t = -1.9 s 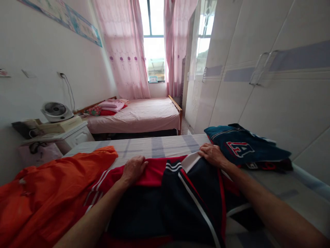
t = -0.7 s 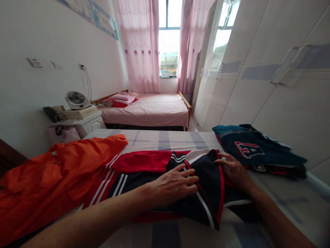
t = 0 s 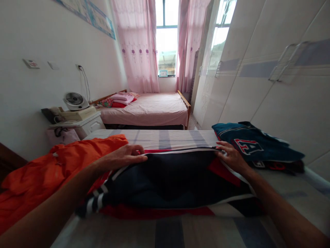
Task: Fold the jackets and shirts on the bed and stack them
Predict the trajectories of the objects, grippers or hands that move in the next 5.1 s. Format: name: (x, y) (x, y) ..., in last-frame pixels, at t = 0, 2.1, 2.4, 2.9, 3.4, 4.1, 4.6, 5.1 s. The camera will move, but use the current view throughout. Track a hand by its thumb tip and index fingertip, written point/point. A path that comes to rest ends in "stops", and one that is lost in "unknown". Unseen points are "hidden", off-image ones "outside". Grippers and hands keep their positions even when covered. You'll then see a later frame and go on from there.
left hand: (146, 159)/(141, 163) (126, 180)/(125, 175) (122, 188)/(126, 182) (113, 208)/(120, 196) (113, 206)/(124, 199) (192, 177)/(193, 176) (163, 167)/(165, 158) (150, 179)/(151, 167)

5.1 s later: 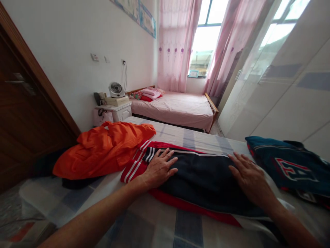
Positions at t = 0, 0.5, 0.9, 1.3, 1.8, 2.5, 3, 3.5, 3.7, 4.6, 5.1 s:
red, navy and white track jacket: (193, 180) (189, 178) (194, 181) (191, 178) (188, 177) (194, 181) (196, 181) (181, 173) (165, 168) (168, 171) (194, 185)
left hand: (177, 168)/(178, 158) (165, 162)/(167, 156) (138, 156)/(139, 154) (143, 149)/(145, 149) (149, 151)/(150, 151) (184, 177)/(187, 169) (220, 186)/(218, 180) (188, 150)/(203, 152) (152, 153)/(162, 150) (147, 171)/(147, 167) (171, 153)/(174, 154)
right hand: (233, 171)/(228, 160) (217, 178)/(215, 167) (217, 180)/(215, 168) (217, 179)/(215, 168) (228, 175)/(224, 166) (282, 200)/(283, 205) (280, 206)/(270, 202) unknown

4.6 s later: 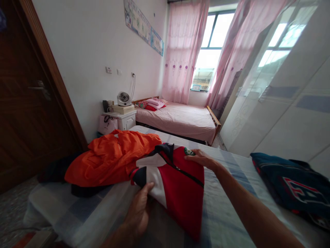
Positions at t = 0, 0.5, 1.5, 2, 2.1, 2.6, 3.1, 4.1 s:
red, navy and white track jacket: (175, 185) (203, 201) (198, 209) (201, 208) (201, 209) (200, 209) (202, 206) (202, 206)
left hand: (155, 183)/(155, 179) (178, 166)/(181, 167) unknown
right hand: (185, 157)/(191, 161) (239, 209)/(234, 208) (241, 193)/(238, 188) (242, 183)/(237, 177) (238, 173)/(232, 167) (219, 170)/(216, 164) (227, 170)/(223, 168) (231, 167)/(227, 166)

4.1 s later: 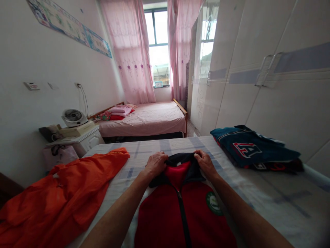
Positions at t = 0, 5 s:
red, navy and white track jacket: (180, 207) outside
right hand: (195, 154)/(193, 154) (180, 190)/(180, 177)

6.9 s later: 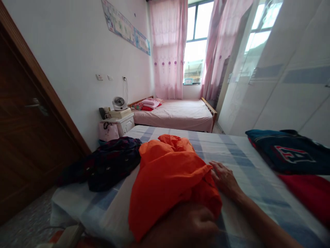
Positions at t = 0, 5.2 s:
orange jacket: (170, 179) (215, 182)
right hand: (212, 169)/(208, 163) (329, 122)/(300, 116)

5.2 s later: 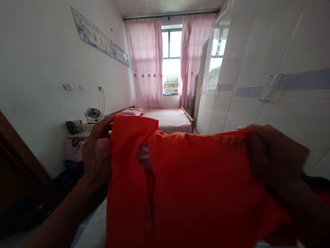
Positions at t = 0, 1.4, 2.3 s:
orange jacket: (186, 193) (170, 188) (174, 179)
right hand: (249, 135)/(236, 129) (228, 175)/(225, 174) (216, 136)/(218, 131)

